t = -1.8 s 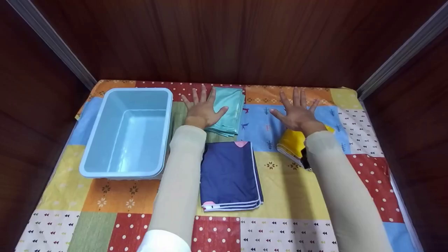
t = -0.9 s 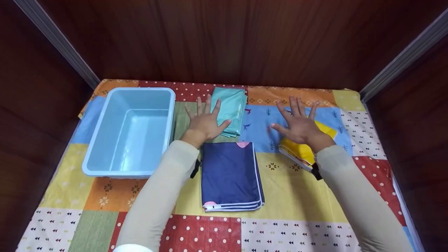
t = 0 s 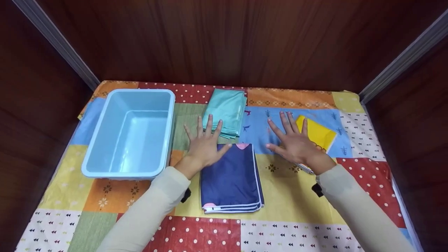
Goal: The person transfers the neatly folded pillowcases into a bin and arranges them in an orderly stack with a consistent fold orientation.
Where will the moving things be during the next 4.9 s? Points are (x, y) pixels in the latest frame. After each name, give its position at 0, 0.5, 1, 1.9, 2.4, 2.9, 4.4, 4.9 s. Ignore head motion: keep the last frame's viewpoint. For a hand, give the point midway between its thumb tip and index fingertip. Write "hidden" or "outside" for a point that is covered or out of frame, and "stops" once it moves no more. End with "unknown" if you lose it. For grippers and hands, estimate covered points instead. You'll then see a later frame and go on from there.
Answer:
left hand: (230, 130) (226, 147) unknown
right hand: (271, 130) (267, 140) (259, 152) (252, 159) (253, 157) (254, 160) (253, 153) (245, 166)

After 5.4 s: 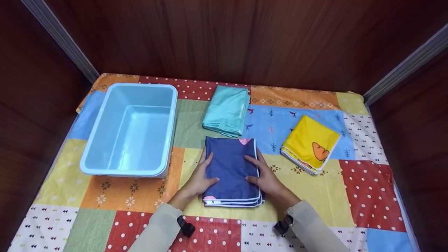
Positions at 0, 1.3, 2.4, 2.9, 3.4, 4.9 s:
folded navy blue pillowcase: (232, 171) (233, 165) (235, 161) (235, 158) (236, 155) (235, 143)
left hand: (219, 162) (219, 156) (219, 150) (219, 146) (219, 142) unknown
right hand: (248, 165) (251, 157) (254, 152) (256, 148) (256, 146) (256, 133)

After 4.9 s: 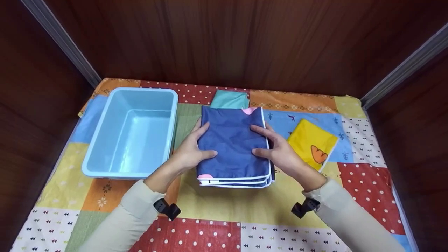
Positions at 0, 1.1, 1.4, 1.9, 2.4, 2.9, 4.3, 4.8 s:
folded navy blue pillowcase: (234, 146) (230, 141) (226, 140) (217, 138) (209, 136) (202, 135) (184, 133) (175, 131)
right hand: (255, 136) (251, 130) (247, 129) (239, 127) (231, 125) (223, 124) (207, 121) (199, 118)

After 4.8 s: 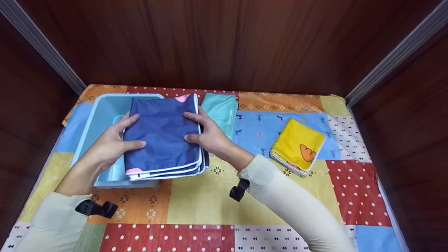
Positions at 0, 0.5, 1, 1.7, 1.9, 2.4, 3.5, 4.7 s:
folded navy blue pillowcase: (164, 136) (156, 137) (149, 137) (146, 136) (144, 136) (138, 134) (128, 134) (138, 147)
left hand: (146, 126) (139, 126) (133, 127) (123, 127) (120, 127) (111, 127) (100, 124) (95, 115)
right hand: (188, 122) (180, 122) (174, 124) (164, 124) (161, 125) (153, 124) (143, 124) (158, 118)

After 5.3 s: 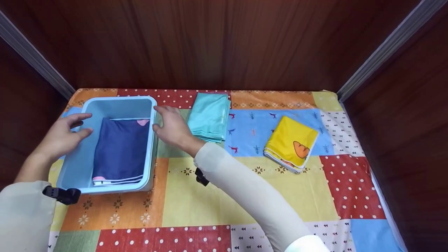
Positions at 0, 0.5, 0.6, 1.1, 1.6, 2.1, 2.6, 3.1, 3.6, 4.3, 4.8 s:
folded turquoise pillowcase: (209, 117) (209, 117) (209, 117) (209, 117) (209, 117) (209, 117) (209, 117) (209, 117) (209, 117) (198, 113) (200, 114)
left hand: (95, 118) (113, 108) (116, 106) (134, 101) (150, 92) (171, 85) (188, 87) (195, 97) (200, 109) (202, 121) (204, 126)
right hand: (158, 113) (166, 108) (167, 106) (179, 99) (196, 90) (212, 85) (220, 90) (223, 98) (224, 106) (221, 117) (217, 127)

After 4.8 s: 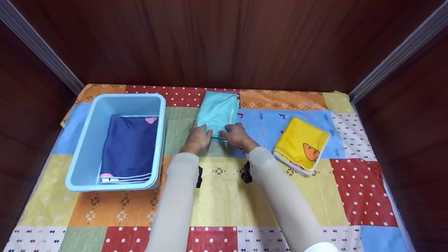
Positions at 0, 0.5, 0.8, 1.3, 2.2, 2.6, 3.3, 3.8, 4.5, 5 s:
folded turquoise pillowcase: (217, 115) (217, 116) (217, 120) (217, 125) (215, 126) (216, 126) (217, 127) (217, 129) stops
right hand: (226, 126) (232, 120) (238, 119) (237, 126) (234, 123) (234, 123) (235, 120) (232, 122) (233, 126) (233, 126)

